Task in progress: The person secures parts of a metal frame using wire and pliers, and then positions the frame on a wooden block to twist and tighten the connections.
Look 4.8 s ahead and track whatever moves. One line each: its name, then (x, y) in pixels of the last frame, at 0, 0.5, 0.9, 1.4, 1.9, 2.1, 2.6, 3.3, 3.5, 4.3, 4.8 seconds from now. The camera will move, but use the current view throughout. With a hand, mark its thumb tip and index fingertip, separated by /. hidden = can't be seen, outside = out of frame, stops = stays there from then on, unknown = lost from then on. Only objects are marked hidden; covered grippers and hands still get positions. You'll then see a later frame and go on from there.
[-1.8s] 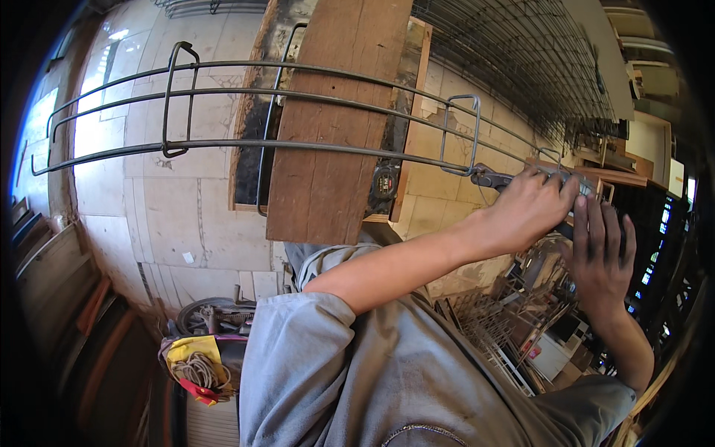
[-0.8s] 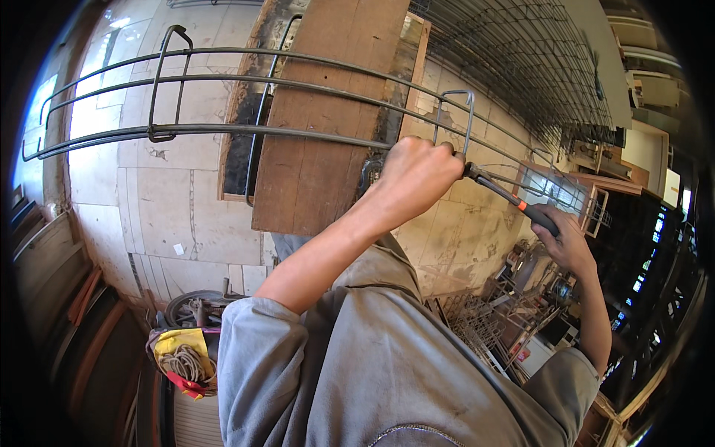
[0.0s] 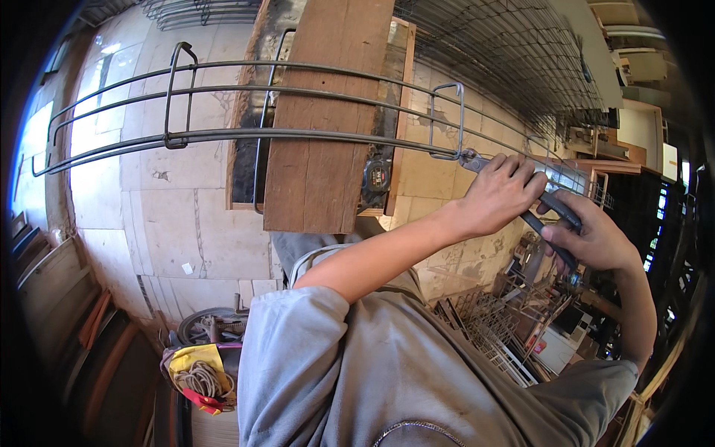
pliers with black and orange handles: (527, 203) (519, 197) (523, 224) (525, 215) (508, 227) (507, 232) (494, 234) (489, 228) (487, 223) (479, 216) (469, 209)
left hand: (515, 198)/(537, 171) (523, 243)/(542, 192) (515, 226)/(533, 197) (518, 204)/(528, 189) (506, 215)/(520, 204) (501, 214)/(518, 205) (485, 219)/(496, 214) (471, 220)/(469, 217) (472, 218)/(468, 214) (483, 220)/(485, 215) (467, 226)/(473, 218)
right hand: (547, 228)/(545, 205) (538, 235)/(545, 210) (545, 222)/(538, 223) (544, 248)/(571, 210) (534, 237)/(522, 243) (496, 270)/(536, 221) (524, 238)/(475, 252) (469, 298)/(474, 295) (497, 286)/(526, 275) (479, 272)/(519, 231) (485, 240)/(473, 256)

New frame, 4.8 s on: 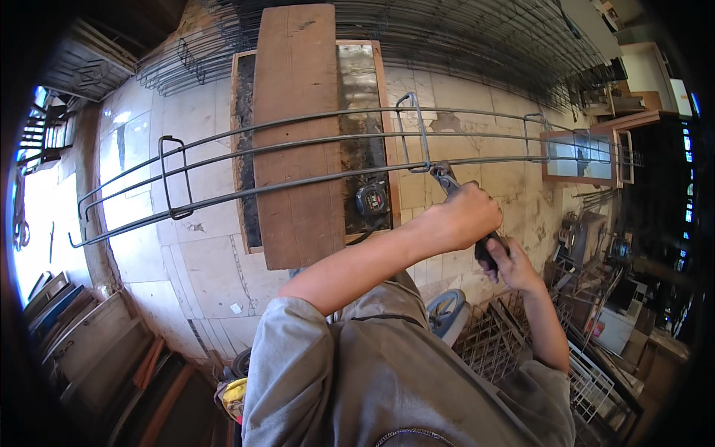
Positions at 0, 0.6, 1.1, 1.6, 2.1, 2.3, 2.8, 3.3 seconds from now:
pliers with black and orange handles: (467, 212) (424, 294) (419, 300) (363, 338) (292, 363) (222, 359) (165, 374) (96, 268)
left hand: (469, 230)/(473, 221) (440, 294)/(435, 284) (452, 283)/(447, 279) (358, 291)/(352, 282) (261, 331)/(256, 304) (209, 334)/(210, 315) (99, 353)/(97, 351) unknown
right hand: (487, 241)/(482, 260) (446, 312)/(440, 290) (415, 336)/(426, 304) (400, 349)/(390, 339) (338, 379)/(322, 380) (265, 382)/(247, 377) (183, 381)/(175, 376) (107, 285)/(110, 277)

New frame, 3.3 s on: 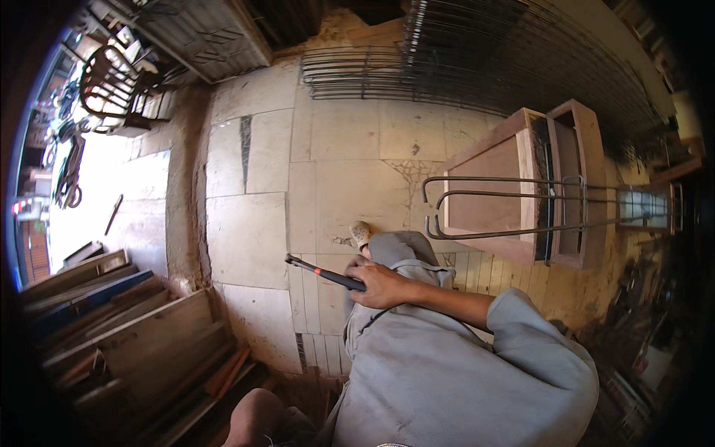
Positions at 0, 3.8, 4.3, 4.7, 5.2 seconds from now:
pliers with black and orange handles: (322, 273) (403, 148) (440, 127) (520, 123) (531, 148)
right hand: (354, 296)/(350, 286) (409, 108)/(404, 120) (441, 99)/(434, 101) (508, 97)/(503, 102) (523, 119)/(519, 128)

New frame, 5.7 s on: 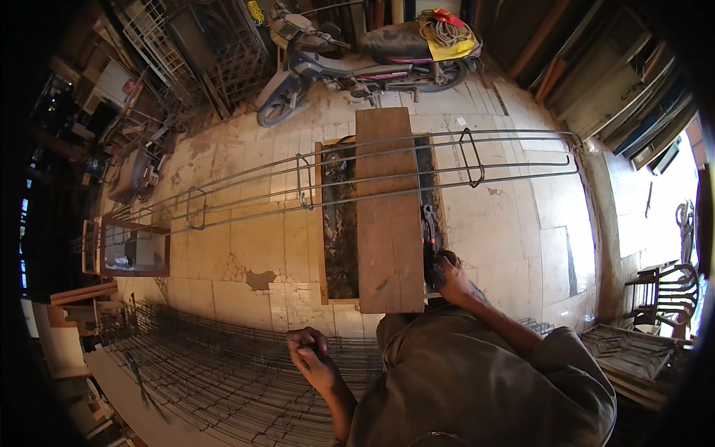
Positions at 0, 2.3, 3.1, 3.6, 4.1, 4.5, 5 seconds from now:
long steel rebar frame: (346, 175) (342, 189) (342, 197) (333, 204) (330, 205) (331, 210) (334, 214)
left hand: (298, 349)/(312, 340) (471, 188)/(447, 180) (458, 187)/(445, 187) (462, 194)/(441, 169) (456, 191)/(437, 172) (459, 190)/(443, 168) (464, 190)/(447, 172)
right hand: (434, 272)/(435, 259) (526, 184)/(526, 178) (580, 171)/(569, 178) stops

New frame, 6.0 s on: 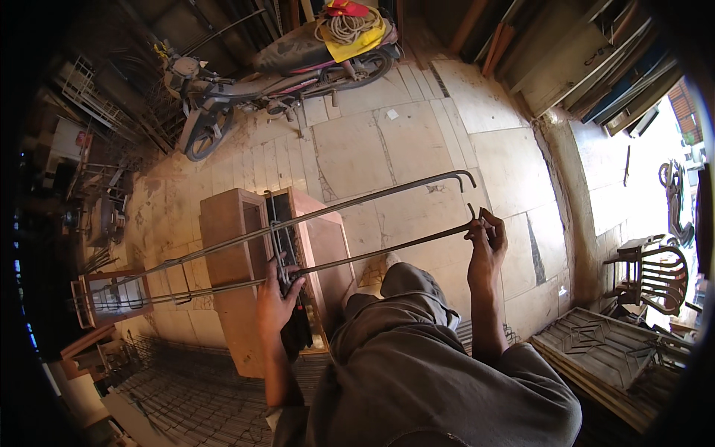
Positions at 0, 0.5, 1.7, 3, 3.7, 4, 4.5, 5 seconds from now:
long steel rebar frame: (255, 260) (241, 266) (222, 271) (218, 275) (229, 266) (228, 268) (224, 271) (219, 272)
left hand: (303, 279)/(282, 254) (295, 281)/(286, 268) (304, 277)/(292, 266) (307, 273)/(298, 263) (305, 275)/(293, 266) (304, 273)/(294, 265) (306, 278)/(298, 270) (301, 281)/(295, 275)
right hand: (478, 222)/(480, 213) (490, 218)/(492, 208) (498, 218)/(501, 204) (290, 327)/(266, 325) (298, 325)/(283, 315) (332, 355)/(319, 347) (329, 297)/(326, 283) (327, 295)/(314, 299)

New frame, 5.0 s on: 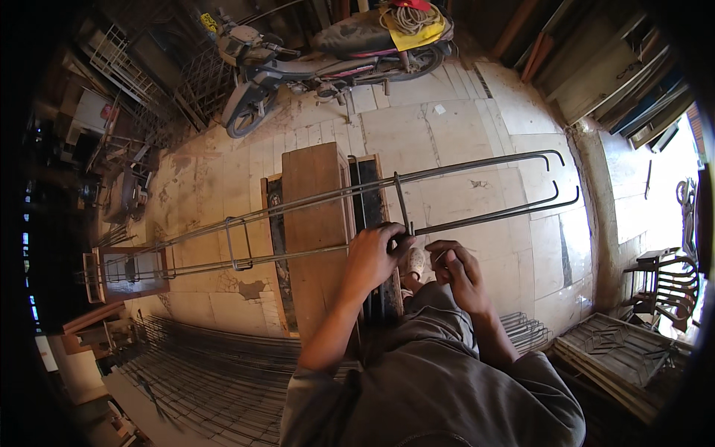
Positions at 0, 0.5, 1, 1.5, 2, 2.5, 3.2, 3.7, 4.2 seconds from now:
long steel rebar frame: (313, 227) (313, 229) (287, 233) (307, 231) (314, 229) stops
thin tie wire: (439, 256) (430, 241) (421, 225) (411, 210) (414, 237) (412, 246) (416, 252) (407, 254) (413, 252)
left hand: (414, 240)/(402, 235) (420, 244)/(408, 237) (422, 243)/(419, 237) (421, 241)/(404, 227) (410, 238)/(401, 235) (407, 245)/(395, 243) (406, 254)/(392, 254) (403, 261)/(386, 257) (408, 261)/(392, 247)
right hand: (450, 250)/(433, 256) (427, 265)/(416, 273) (397, 253)/(391, 277) (428, 211)/(430, 211) (420, 244)/(421, 235) (423, 257)/(425, 242) (437, 261)/(431, 271) (418, 268)/(414, 269) (423, 268)/(418, 272)

